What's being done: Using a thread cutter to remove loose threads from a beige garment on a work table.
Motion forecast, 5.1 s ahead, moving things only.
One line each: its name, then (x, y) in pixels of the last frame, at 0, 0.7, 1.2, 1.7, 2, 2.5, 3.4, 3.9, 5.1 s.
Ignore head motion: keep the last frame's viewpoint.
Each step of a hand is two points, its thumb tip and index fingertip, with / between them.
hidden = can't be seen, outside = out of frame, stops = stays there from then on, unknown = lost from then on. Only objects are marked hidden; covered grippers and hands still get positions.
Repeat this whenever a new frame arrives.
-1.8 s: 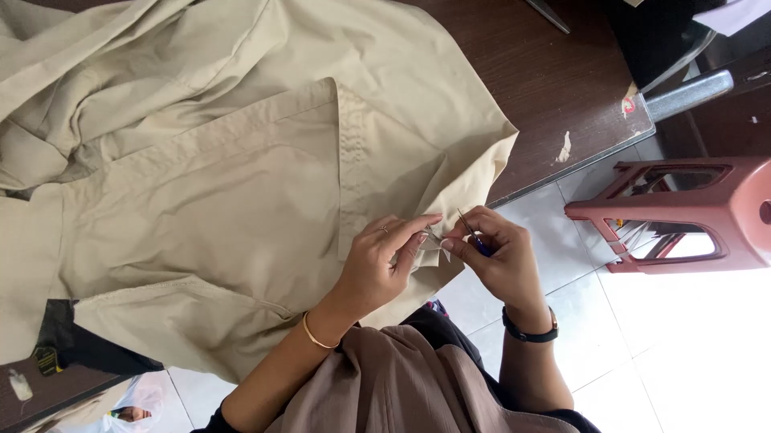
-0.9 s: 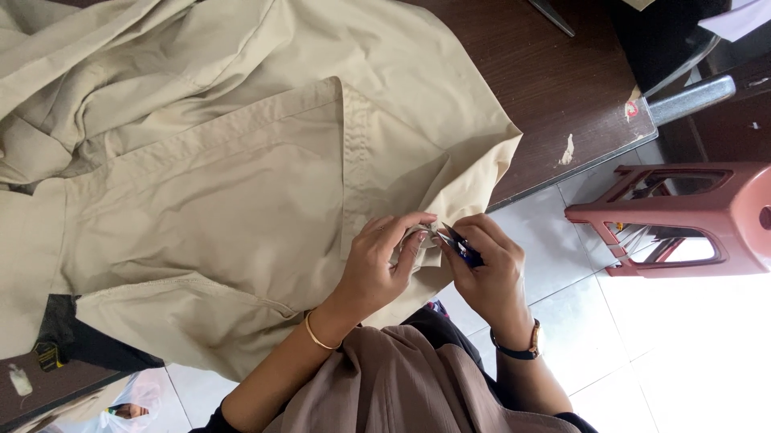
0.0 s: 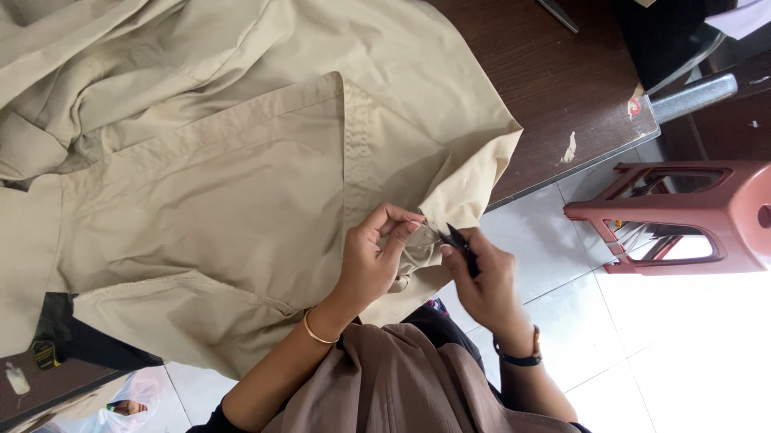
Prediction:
dark blue thread snips: (461, 247) (473, 249) (494, 201) (474, 235) (457, 250) (468, 259) (481, 212) (476, 214) (467, 242)
left hand: (411, 220)/(419, 220) (414, 232)/(419, 236) (418, 264)/(405, 264) (447, 238)/(418, 181) (419, 210)/(416, 222) (440, 226)/(433, 221) (431, 223)/(434, 233) (451, 237)/(443, 235) (449, 237)/(448, 233)
right hand: (447, 248)/(448, 249) (446, 246)/(456, 244) (457, 197)/(478, 192) (464, 218)/(466, 226) (443, 234)/(445, 235) (444, 240)/(435, 240) (459, 215)/(453, 220) (451, 215)/(450, 220) (469, 244)/(462, 252)

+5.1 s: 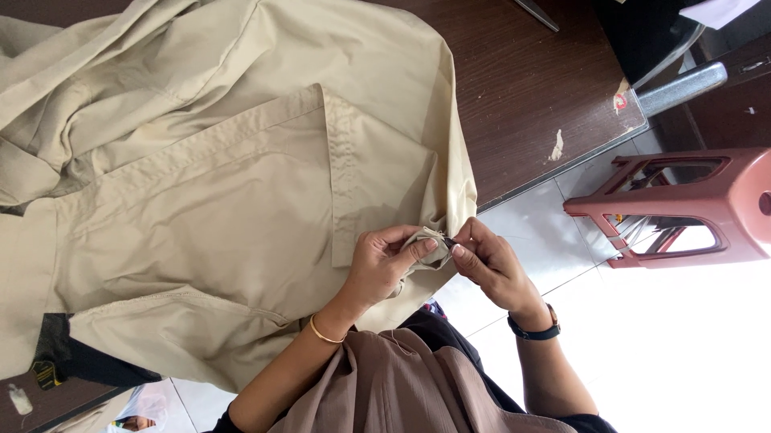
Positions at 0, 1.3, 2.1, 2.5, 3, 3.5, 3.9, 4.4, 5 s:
dark blue thread snips: (455, 245) (453, 246) (449, 244) (447, 244) (462, 243) (498, 215) (508, 252) (485, 238) (473, 242)
right hand: (458, 247)/(452, 256) (455, 248)/(452, 257) (451, 249)/(450, 257) (450, 247)/(449, 257) (454, 244)/(451, 251) (484, 212)/(478, 219) (464, 254)/(471, 253) (459, 234)/(454, 237) (447, 232)/(447, 242)

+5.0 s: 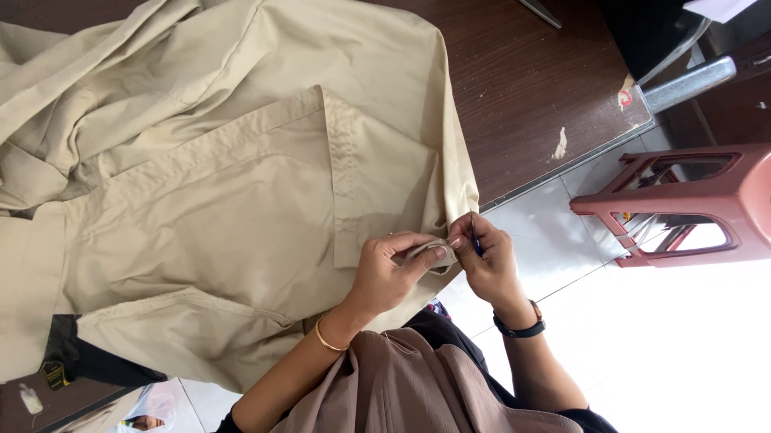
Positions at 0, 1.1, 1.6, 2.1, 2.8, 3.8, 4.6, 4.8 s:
beige collared shirt: (255, 171) (257, 171) (257, 172) (255, 172) (256, 174) (256, 177) (248, 184) (241, 190)
dark blue thread snips: (476, 242) (461, 252) (461, 253) (458, 252) (469, 249) (479, 235) (466, 253) (411, 256)
left hand: (446, 251)/(445, 246) (444, 253)/(441, 246) (442, 252)/(441, 246) (441, 255)/(441, 249) (441, 254)/(441, 248) (452, 273)/(451, 265) (333, 227)/(303, 190) (331, 238)/(300, 196)
right hand: (449, 232)/(449, 242) (455, 250)/(450, 263) (456, 251)/(451, 266) (456, 252)/(451, 267) (448, 253)/(446, 231) (449, 247)/(478, 236) (435, 268)/(450, 231) (409, 266)/(396, 239)

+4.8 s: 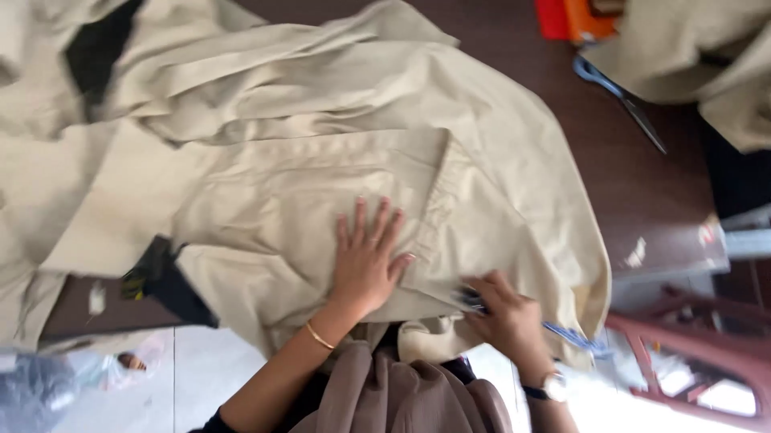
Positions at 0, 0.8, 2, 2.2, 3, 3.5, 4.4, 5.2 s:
beige collared shirt: (352, 186) (351, 173) (365, 158) (365, 158) (338, 186) (356, 186) (344, 205) (348, 184)
dark blue thread snips: (473, 301) (600, 200) (599, 197) (598, 197) (577, 158) (590, 124) (476, 236) (503, 272)
left hand: (413, 257)/(402, 211) (426, 144)/(425, 140) (377, 94)/(382, 98) (340, 94)/(338, 87) (263, 235)/(256, 213) (245, 206)/(272, 161) (315, 294)/(322, 278) (204, 204)/(188, 169)
right hand: (467, 309)/(466, 280) (593, 191)/(603, 199) (587, 196)/(604, 200) (588, 196)/(604, 199) (572, 160)/(563, 133) (562, 136)/(577, 121) (455, 226)/(451, 202) (486, 285)/(492, 242)

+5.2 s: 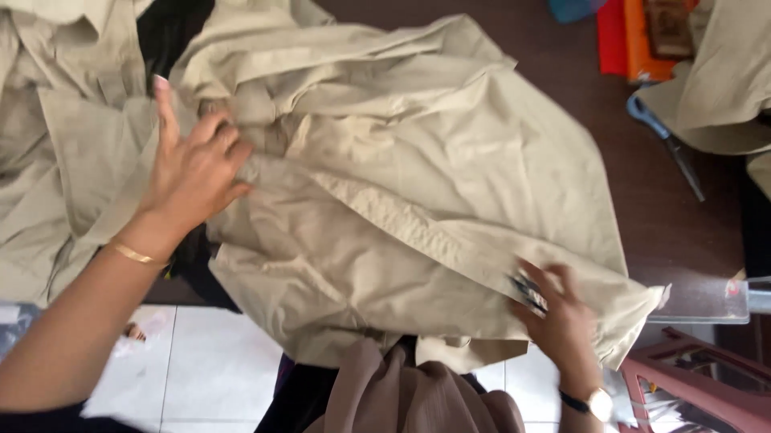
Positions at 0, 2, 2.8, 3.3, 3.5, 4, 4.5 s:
beige collared shirt: (392, 186) (359, 169) (372, 173) stops
dark blue thread snips: (530, 295) hidden (447, 241) (417, 245) (407, 250) (408, 258) (410, 258)
left hand: (246, 186)/(238, 150) (372, 259)/(354, 198) (352, 240)/(351, 246) (333, 261)/(333, 268) (336, 256)/(339, 266) (366, 243)/(367, 236) (373, 240)/(371, 244)
right hand: (510, 305)/(523, 263) (663, 284)/(667, 274) (427, 225)/(423, 229) (402, 243)/(411, 238) (392, 252)/(405, 251) stops

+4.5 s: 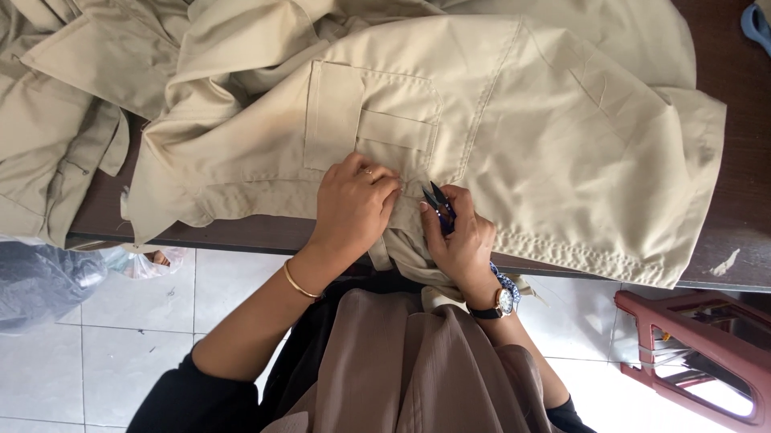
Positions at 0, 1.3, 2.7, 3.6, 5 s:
dark blue thread snips: (441, 207) (422, 204) (440, 216) (425, 214) (412, 206)
left hand: (400, 183)/(396, 188) (358, 195)/(366, 179) (393, 192)/(393, 184) (400, 187)/(396, 191) (388, 190)/(388, 191)
right hand: (423, 205)/(440, 196) (408, 200)/(425, 196) (418, 219)/(438, 208) (407, 214)/(428, 208) (401, 208)/(419, 203)

